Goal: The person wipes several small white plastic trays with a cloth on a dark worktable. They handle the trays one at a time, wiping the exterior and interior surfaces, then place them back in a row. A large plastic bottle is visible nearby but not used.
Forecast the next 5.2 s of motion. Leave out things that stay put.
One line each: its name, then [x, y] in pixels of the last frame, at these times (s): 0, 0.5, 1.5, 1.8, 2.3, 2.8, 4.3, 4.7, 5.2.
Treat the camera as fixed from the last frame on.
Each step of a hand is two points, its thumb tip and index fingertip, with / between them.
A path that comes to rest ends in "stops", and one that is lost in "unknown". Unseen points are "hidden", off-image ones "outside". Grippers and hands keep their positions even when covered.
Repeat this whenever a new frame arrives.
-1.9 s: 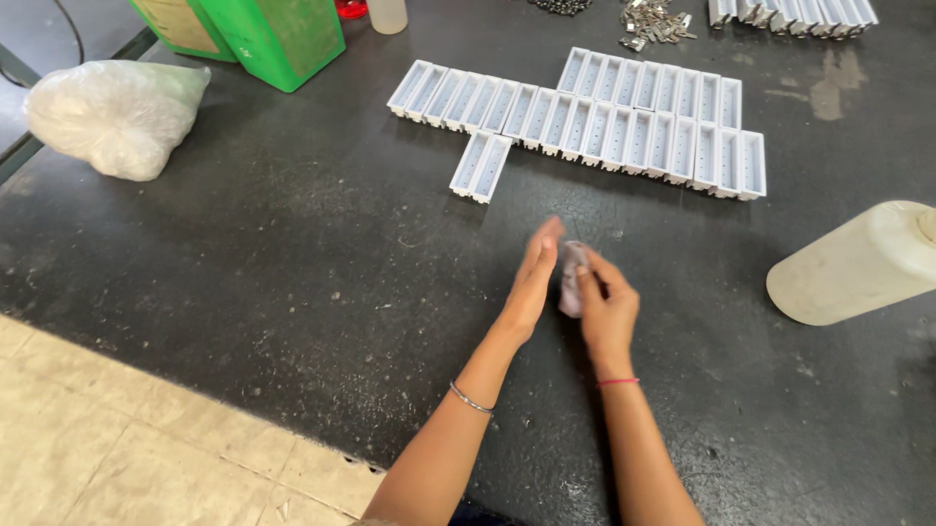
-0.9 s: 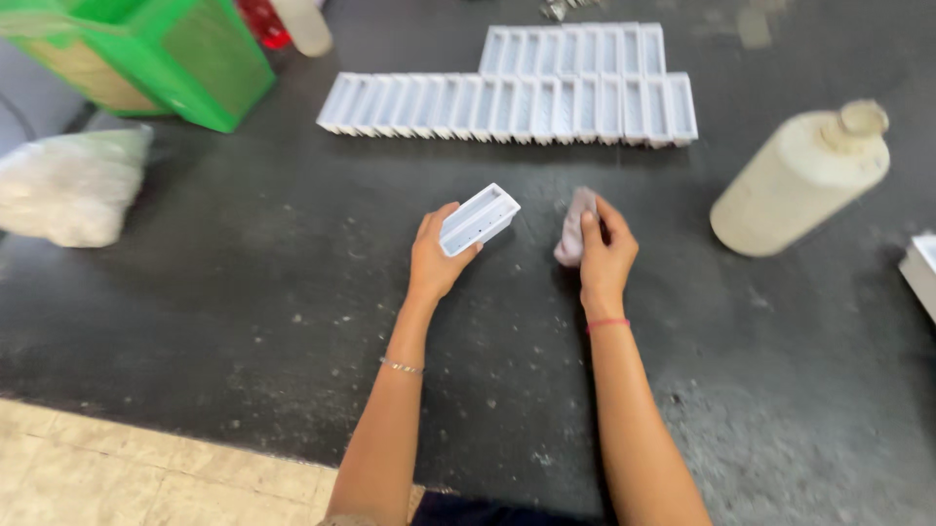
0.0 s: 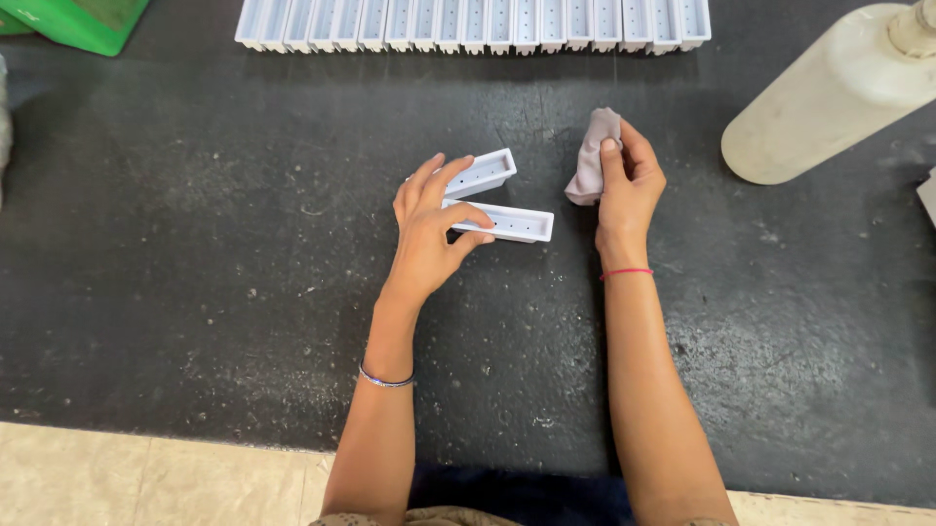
small white plastic tray: [500, 222] [501, 224] [466, 192] [469, 196] [474, 197] [480, 207] stops
small grey cloth: [592, 158] [593, 157] [525, 182] [519, 189] [521, 195] [524, 198] [524, 208] stops
left hand: [491, 241]/[485, 222] [488, 240]/[479, 213] [465, 213]/[443, 182] [473, 216]/[449, 184] [476, 217]/[455, 185] [478, 221]/[466, 195] [473, 217]/[463, 191] [478, 219]/[472, 192] [480, 220]/[474, 192]
right hand: [607, 141]/[611, 120] [606, 140]/[610, 119] [530, 163]/[522, 141] [530, 161]/[513, 151] [531, 169]/[527, 168] [516, 180]/[510, 156] [517, 183]/[510, 170] [514, 185]/[507, 173] [514, 188]/[507, 177]

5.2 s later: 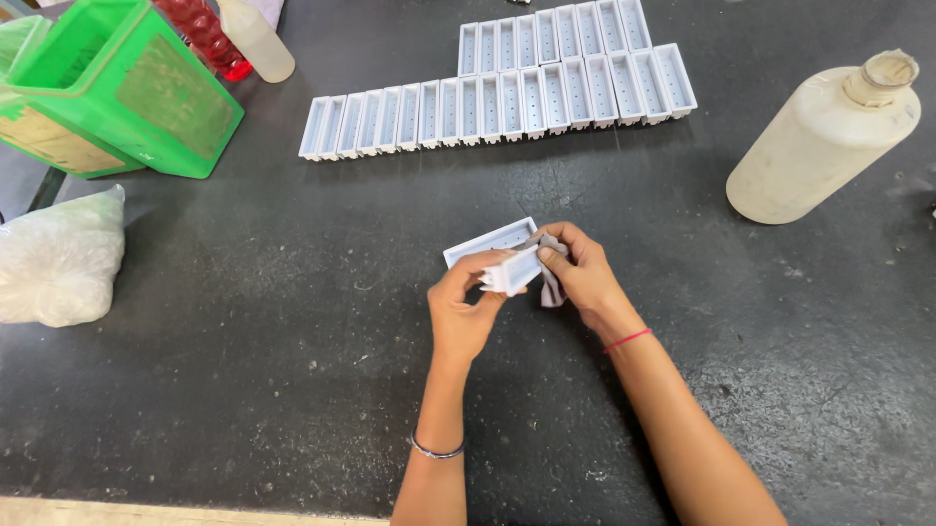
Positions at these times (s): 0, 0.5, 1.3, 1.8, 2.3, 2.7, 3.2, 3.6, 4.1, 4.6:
small white plastic tray: [513, 272] [518, 278] [487, 259] [463, 249] [480, 271] [484, 280] [496, 292] [469, 275] [429, 271] [466, 268]
small grey cloth: [553, 272] [547, 280] [540, 293] [537, 295] [529, 295] [531, 269] [521, 263] [486, 300] [483, 332] [514, 316]
left hand: [511, 281]/[504, 257] [522, 287]/[511, 261] [482, 268]/[462, 231] [438, 251]/[438, 216] [456, 242]/[468, 229] [474, 245]/[478, 231] [491, 254]/[499, 240] [446, 244]/[456, 232] [406, 247]/[401, 232] [471, 256]/[448, 234]
right hand: [540, 251]/[532, 242] [536, 260]/[532, 246] [526, 268]/[518, 262] [523, 269]/[512, 265] [519, 273]/[510, 266] [530, 258]/[524, 230] [544, 266]/[517, 245] [508, 299]/[475, 284] [477, 319]/[465, 305] [502, 295]/[489, 297]

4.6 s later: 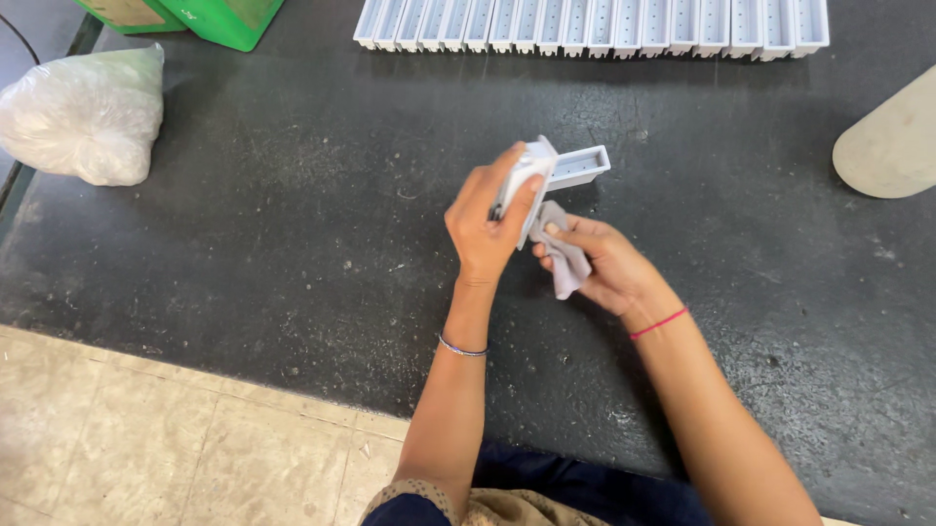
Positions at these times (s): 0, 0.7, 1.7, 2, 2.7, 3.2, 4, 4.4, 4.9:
small white plastic tray: [528, 187] [515, 194] [504, 193] [508, 189] [510, 191] [507, 190] [513, 167] [533, 152] [687, 117]
small grey cloth: [560, 251] [657, 193] [642, 197] [640, 199] [637, 199] [622, 210] [561, 242] [582, 224] [683, 169]
left hand: [535, 176]/[516, 146] [488, 155]/[509, 140] [493, 162]/[520, 155] [490, 157]/[520, 168] [492, 155]/[530, 172] [483, 151]/[518, 154] [485, 150]/[486, 138] [500, 151]/[498, 128] [539, 187]/[530, 162]
right hand: [552, 227]/[537, 227] [672, 171]/[647, 161] [649, 174]/[630, 169] [646, 176]/[627, 172] [643, 177]/[627, 168] [622, 187]/[604, 174] [557, 239]/[548, 198] [578, 220]/[577, 190] [689, 172]/[688, 148]

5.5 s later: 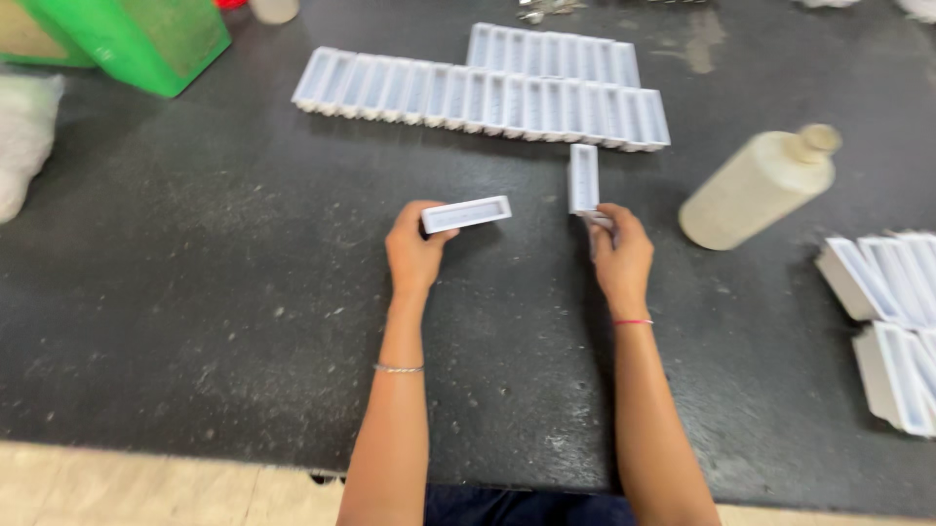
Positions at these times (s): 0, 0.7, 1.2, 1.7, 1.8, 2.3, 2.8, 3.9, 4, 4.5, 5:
small grey cloth: [600, 224] [874, 97] [809, 121] [812, 123] [806, 118] [805, 122] [810, 121] [801, 121] [806, 123] hidden hidden
right hand: [597, 226]/[602, 208] [883, 106]/[889, 89] [810, 113]/[811, 101] [816, 125]/[817, 112] [809, 129]/[806, 115] [813, 117]/[806, 113] [820, 116]/[796, 110] [814, 108]/[807, 107] [820, 106]/[815, 101] [803, 111]/[796, 108] [805, 124]/[822, 136]

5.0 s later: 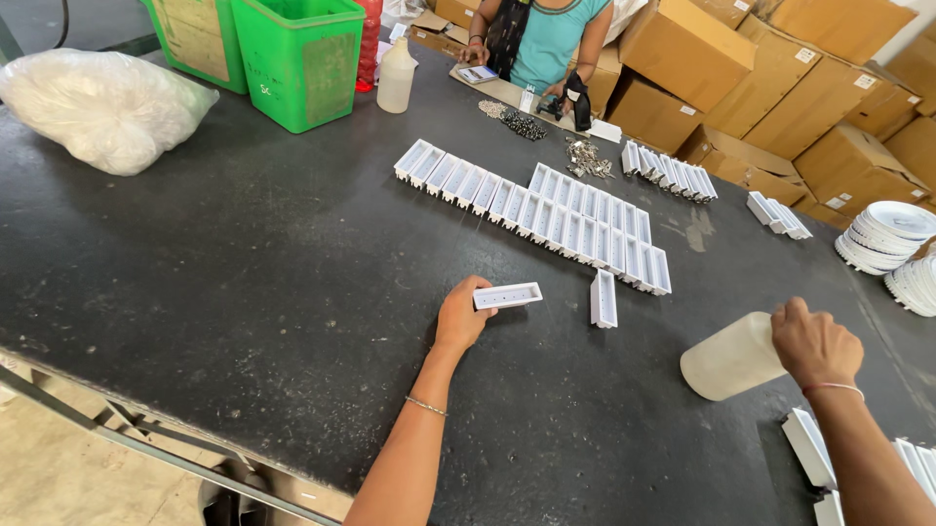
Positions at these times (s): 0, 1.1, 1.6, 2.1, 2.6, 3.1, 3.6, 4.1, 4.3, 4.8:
small white plastic tray: [507, 295] [508, 295] [507, 294] [506, 296] [489, 303] [493, 327] [537, 373] [536, 378] [533, 376] [524, 363]
small grey cloth: hidden hidden hidden [697, 356] [590, 378] [564, 377] [585, 357] [572, 354] [563, 356] [538, 378]
large whitish plastic bottle: [736, 357] [781, 317] [742, 350] [762, 342] stops
left hand: [494, 307]/[487, 290] [494, 306]/[488, 288] [493, 312]/[488, 289] [492, 312]/[484, 295] [475, 279]/[475, 276] [490, 287]/[508, 306] [547, 332]/[546, 339] [545, 332]/[548, 343] [545, 332]/[549, 344] [527, 320]/[532, 330]
right hand: [779, 309]/[790, 322] [818, 339]/[797, 349] [793, 298]/[806, 315] [735, 330]/[699, 328] [612, 349]/[585, 337] [578, 354]/[558, 337] [586, 355]/[589, 337] [568, 358]/[570, 340] [567, 361]/[568, 343] [546, 382]/[539, 365]

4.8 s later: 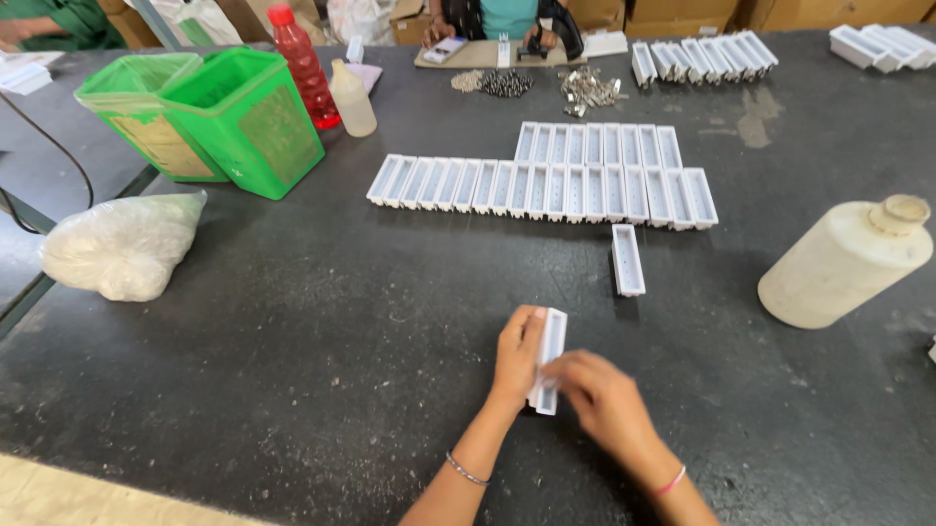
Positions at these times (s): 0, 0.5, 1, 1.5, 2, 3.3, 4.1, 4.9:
small white plastic tray: [548, 359] [510, 335] [555, 370] [514, 343] [492, 326] [684, 270] [636, 258] [636, 258]
small grey cloth: [553, 383] [522, 391] [583, 350] [532, 383] [532, 396] [686, 321] [677, 326] [650, 351]
left hand: [538, 313]/[550, 321] [485, 295]/[500, 302] [554, 315]/[567, 328] [496, 298]/[512, 308] [458, 295]/[473, 296] [500, 295]/[514, 292] [508, 285]/[525, 283] [495, 289]/[513, 288]
right hand: [564, 384]/[549, 369] [537, 397]/[521, 381] [596, 356]/[584, 338] [550, 391]/[530, 375] [529, 399]/[524, 359] [691, 323]/[690, 301] [677, 317]/[691, 301] outside/[916, 362]

